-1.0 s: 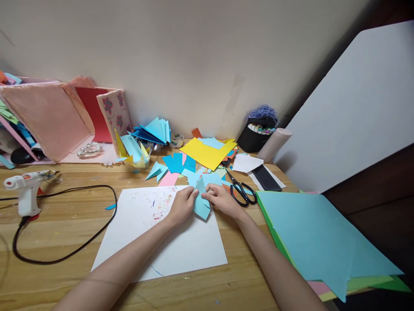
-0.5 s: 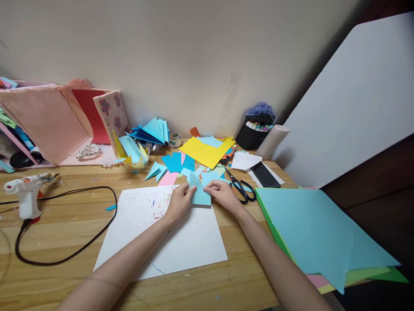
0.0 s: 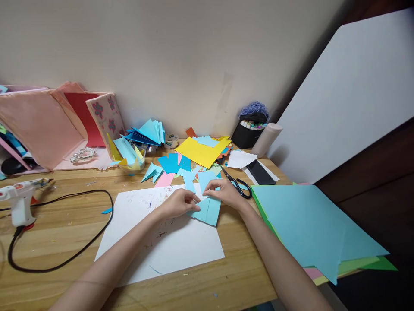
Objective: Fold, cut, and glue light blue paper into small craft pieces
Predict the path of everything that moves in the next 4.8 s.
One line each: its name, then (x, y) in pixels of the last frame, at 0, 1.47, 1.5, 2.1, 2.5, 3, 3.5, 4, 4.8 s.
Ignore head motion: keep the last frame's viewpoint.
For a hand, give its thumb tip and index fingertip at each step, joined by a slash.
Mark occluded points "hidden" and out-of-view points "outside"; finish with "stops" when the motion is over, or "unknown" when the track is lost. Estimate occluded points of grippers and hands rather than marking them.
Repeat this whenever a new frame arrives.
black scissors: (237, 184) (194, 202) stops
folded light blue paper: (207, 209) (175, 163) (176, 164) (184, 168) (184, 168) (182, 168) (184, 172) (183, 174) (186, 182)
left hand: (201, 206)/(200, 203) (171, 164)/(170, 174) (172, 165)/(171, 175) (178, 169)/(176, 179) (178, 170)/(176, 180) (178, 168)/(175, 178) (182, 172)/(179, 182) (180, 170)/(179, 180) (185, 173)/(181, 186)
right hand: (204, 193)/(206, 194) (203, 192)/(180, 209) (203, 192)/(181, 209) (203, 188)/(184, 210) (201, 190)/(185, 211) (190, 199)/(189, 209) (194, 195)/(189, 210) (190, 199)/(190, 211) (190, 200)/(188, 211)

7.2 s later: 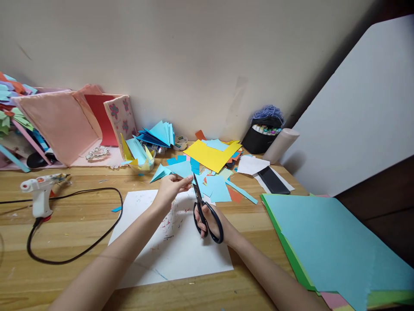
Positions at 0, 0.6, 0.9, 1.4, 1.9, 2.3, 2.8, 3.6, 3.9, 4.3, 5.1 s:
black scissors: (203, 210) (203, 209) (203, 208) (204, 207) (206, 206) (206, 207) (206, 207) (240, 183) (246, 190) stops
folded light blue paper: (183, 170) (185, 172) (186, 175) (188, 177) (188, 176) (189, 180) (189, 181) (196, 190) (201, 195) stops
light blue paper square: (219, 189) (219, 189) (219, 189) (219, 189) (219, 189) (219, 189) (219, 189) (219, 189) (217, 187) (218, 187) (225, 174)
left hand: (195, 176)/(188, 183) (197, 179)/(188, 185) (199, 181)/(190, 186) (201, 183)/(193, 188) (198, 180)/(193, 186) (198, 178)/(193, 188) (200, 180)/(191, 190) (193, 191)/(198, 190) (197, 198)/(203, 197) (197, 197)/(202, 197) (196, 189)/(202, 191)
right hand: (204, 205)/(196, 220) (200, 205)/(196, 217) (203, 203)/(196, 218) (205, 202)/(197, 217) (200, 202)/(199, 215) (203, 201)/(197, 216) (201, 200)/(199, 214) (232, 185)/(236, 181) (219, 193)/(222, 190) (218, 193)/(224, 183) (227, 178)/(229, 183)

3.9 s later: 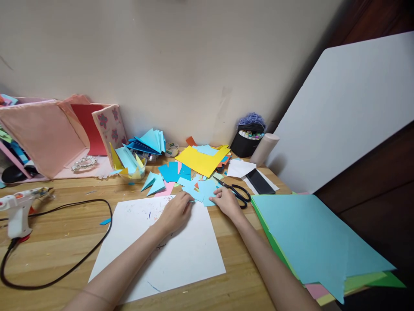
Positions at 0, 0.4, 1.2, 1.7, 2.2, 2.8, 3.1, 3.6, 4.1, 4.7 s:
folded light blue paper: (193, 200) (193, 200) (192, 202) (188, 198) (185, 195) (188, 193) (190, 196) (191, 199) (194, 203) (196, 204)
light blue paper square: (207, 192) (208, 192) (213, 179) (192, 201) (190, 203) (192, 203) (194, 209) (195, 212) (196, 218) (198, 220)
left hand: (189, 204)/(195, 202) (189, 203)/(194, 202) (187, 195)/(193, 197) (192, 196)/(185, 207) (189, 203)/(186, 204) (193, 199)/(189, 207) (192, 200)/(194, 204) (195, 202)/(196, 209) (199, 206)/(192, 215) (200, 208)/(192, 216)
right hand: (210, 198)/(213, 194) (210, 198)/(215, 188) (217, 182)/(219, 188) (203, 194)/(197, 185) (196, 202)/(185, 194) (201, 199)/(193, 194) (198, 203)/(199, 204) (198, 204)/(201, 206) (196, 199)/(197, 203) (199, 193)/(199, 199)

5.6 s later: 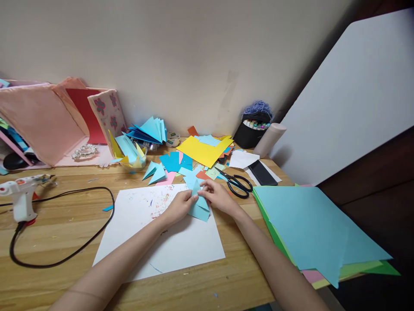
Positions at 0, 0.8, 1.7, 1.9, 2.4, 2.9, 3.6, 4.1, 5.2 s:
black scissors: (235, 182) (235, 182) (235, 182) (235, 182) (230, 179) (229, 172) (198, 200) stops
light blue paper square: (200, 206) (197, 199) (199, 202) (201, 199) (186, 175) (181, 174) (183, 170) stops
left hand: (199, 196)/(192, 204) (194, 190)/(193, 198) (193, 192)/(192, 198) (194, 193)/(190, 200) (181, 177)/(179, 185) (175, 177)/(177, 182) (177, 172)/(181, 173) (178, 172)/(181, 173) (181, 172)/(182, 170)
right hand: (199, 190)/(199, 190) (199, 194)/(203, 197) (205, 190)/(201, 191) (204, 187)/(203, 186) (231, 189)/(234, 181) (230, 177)/(235, 177) (205, 193)/(191, 210) (207, 191)/(191, 209) (194, 197)/(195, 207)

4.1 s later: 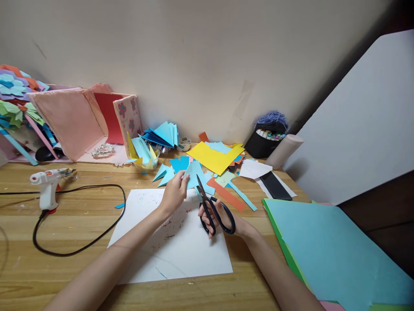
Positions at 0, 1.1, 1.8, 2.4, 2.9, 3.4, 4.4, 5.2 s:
black scissors: (210, 207) (208, 207) (206, 210) (205, 208) (206, 208) (226, 187) (241, 192) (241, 192)
light blue paper square: (195, 175) (196, 177) (197, 183) (198, 184) (200, 186) (167, 172) (163, 169) (159, 171)
left hand: (189, 176)/(192, 177) (192, 177)/(193, 174) (191, 177)/(186, 189) (193, 177)/(190, 190) (196, 180)/(190, 192) (165, 165)/(163, 173) (165, 175)/(167, 175) (158, 170)/(161, 174)
right hand: (218, 199)/(200, 215) (204, 203)/(203, 214) (206, 205)/(200, 217) (200, 207)/(199, 215) (201, 206)/(198, 214) (221, 187)/(225, 195) (211, 189)/(206, 188) (204, 190)/(204, 175)

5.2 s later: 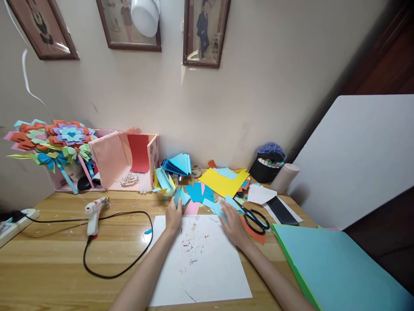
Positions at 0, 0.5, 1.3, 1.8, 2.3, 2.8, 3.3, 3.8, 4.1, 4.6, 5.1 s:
light blue paper square: (181, 198) (179, 198) (186, 201) (198, 213) (204, 216) (204, 215) (198, 216) (200, 213) (202, 212) stops
pink paper scrap: (192, 208) (192, 207) (207, 205) (219, 203) stops
left hand: (181, 198)/(182, 200) (179, 198)/(183, 203) (190, 203)/(188, 202) (194, 205)/(194, 209) (206, 218)/(206, 209) (205, 214)/(205, 214) (203, 213)/(202, 207) (202, 211)/(204, 208) (204, 214)/(206, 206) (208, 214)/(205, 209) (208, 213)/(207, 214)
right hand: (221, 216)/(219, 201) (200, 218)/(193, 210) (212, 213)/(207, 201) (206, 217)/(203, 210) (213, 221)/(206, 219) (216, 219)/(209, 219) (206, 224)/(204, 220) (208, 218)/(204, 218) (211, 215)/(210, 216) stops

